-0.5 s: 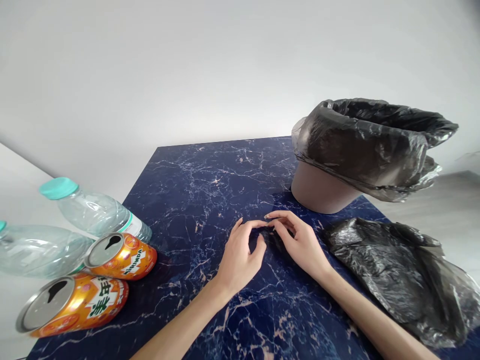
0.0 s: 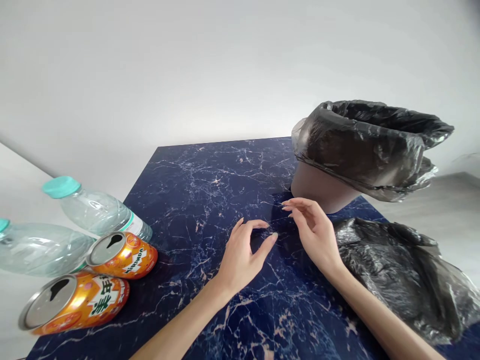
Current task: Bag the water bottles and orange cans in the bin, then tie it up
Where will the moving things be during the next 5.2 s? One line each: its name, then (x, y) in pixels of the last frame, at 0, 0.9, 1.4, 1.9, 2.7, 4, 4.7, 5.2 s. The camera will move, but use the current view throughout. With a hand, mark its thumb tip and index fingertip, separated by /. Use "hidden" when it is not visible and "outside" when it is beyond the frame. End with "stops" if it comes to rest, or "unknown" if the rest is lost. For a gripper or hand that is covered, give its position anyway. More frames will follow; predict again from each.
gray plastic trash bin: (341, 170) (341, 170) (342, 170) (342, 170) (328, 173) (306, 192) (280, 208) (243, 236)
black bin liner bag: (370, 146) (370, 146) (367, 147) (366, 148) (353, 151) (322, 177) (283, 194) (246, 224)
left hand: (274, 236)/(271, 228) (271, 233)/(270, 231) (269, 233)/(271, 231) (265, 238)/(271, 233) (265, 238)/(271, 232) (255, 224)/(252, 213) (225, 226)/(235, 216) (205, 267)/(204, 254)
right hand: (294, 208)/(290, 204) (370, 204)/(374, 207) (395, 200)/(385, 193) (393, 189)/(366, 183) (383, 190)/(367, 200) (356, 193)/(344, 192) (316, 206)/(314, 203) (297, 221)/(293, 208)

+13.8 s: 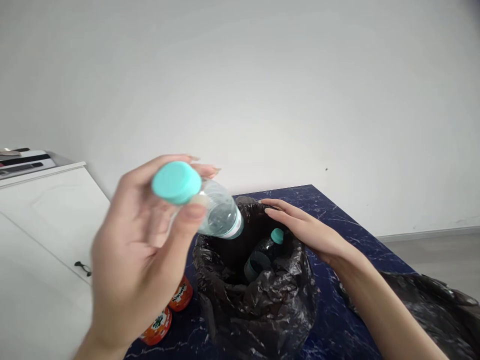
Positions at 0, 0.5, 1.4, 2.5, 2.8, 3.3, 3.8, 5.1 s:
clear water bottle with teal cap: (209, 206) (253, 245) (265, 258) (270, 265) stops
orange soda can: (180, 293) hidden hidden (160, 262) (174, 215) (244, 232) (244, 251) (244, 251)
orange soda can: (156, 326) (156, 326) (156, 326) (156, 326) (156, 326) (156, 326) (156, 326) (168, 252)
left hand: (205, 201)/(192, 165) (272, 229)/(273, 204) (266, 230)/(275, 233) (165, 261)/(152, 247) (171, 228)/(149, 199) (248, 239)/(237, 189) (236, 221)/(231, 198) (184, 270)/(136, 226)
right hand: (266, 207)/(259, 201) (265, 206)/(257, 200) (276, 194)/(262, 197) (261, 209)/(258, 202) (261, 209)/(257, 203) (269, 205)/(262, 198) (269, 205)/(262, 198) (261, 212)/(257, 204)

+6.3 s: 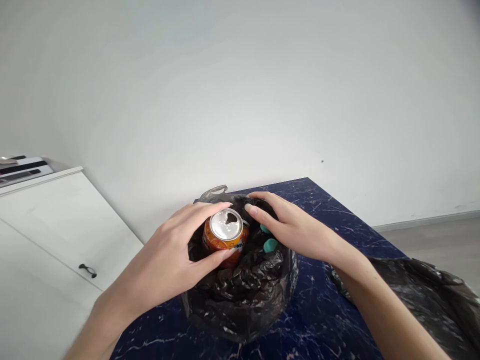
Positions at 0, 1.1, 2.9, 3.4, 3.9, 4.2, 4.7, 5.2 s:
black bin liner bag: (241, 288) (241, 288) (246, 248) (250, 250) (252, 251) (254, 251) (239, 242) (239, 230)
orange soda can: (224, 238) (229, 249) stops
left hand: (232, 248)/(231, 208) (177, 207)/(170, 201) (151, 203)/(142, 202) (170, 211)/(168, 208) (189, 264)/(192, 242) (186, 257)/(181, 261) (160, 205)/(158, 211) (164, 206)/(180, 208)
right hand: (246, 207)/(246, 197) (262, 191)/(259, 189) (303, 185)/(320, 163) (294, 184)/(306, 172) (270, 305)/(247, 243) (263, 268)/(260, 258) (266, 237)/(262, 215) (279, 181)/(287, 187)

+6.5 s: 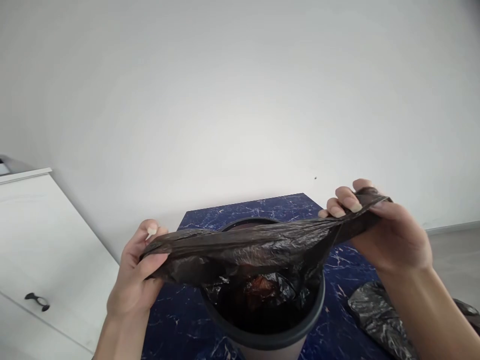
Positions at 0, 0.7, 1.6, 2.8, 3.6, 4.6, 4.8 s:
black bin liner bag: (263, 260) (269, 265) (263, 259) (327, 232) (284, 271) (282, 281) (280, 280)
left hand: (172, 247)/(153, 236) (188, 228)/(181, 220) (149, 235)/(141, 230) (323, 236)/(339, 250) (188, 212)/(178, 201) (204, 207)/(200, 230) (221, 208)/(209, 240)
right hand: (358, 195)/(364, 203) (375, 193)/(405, 217) (361, 184)/(400, 209) (315, 290)/(300, 259) (326, 222)/(287, 228) (337, 201)/(334, 239) (312, 222)/(297, 238)

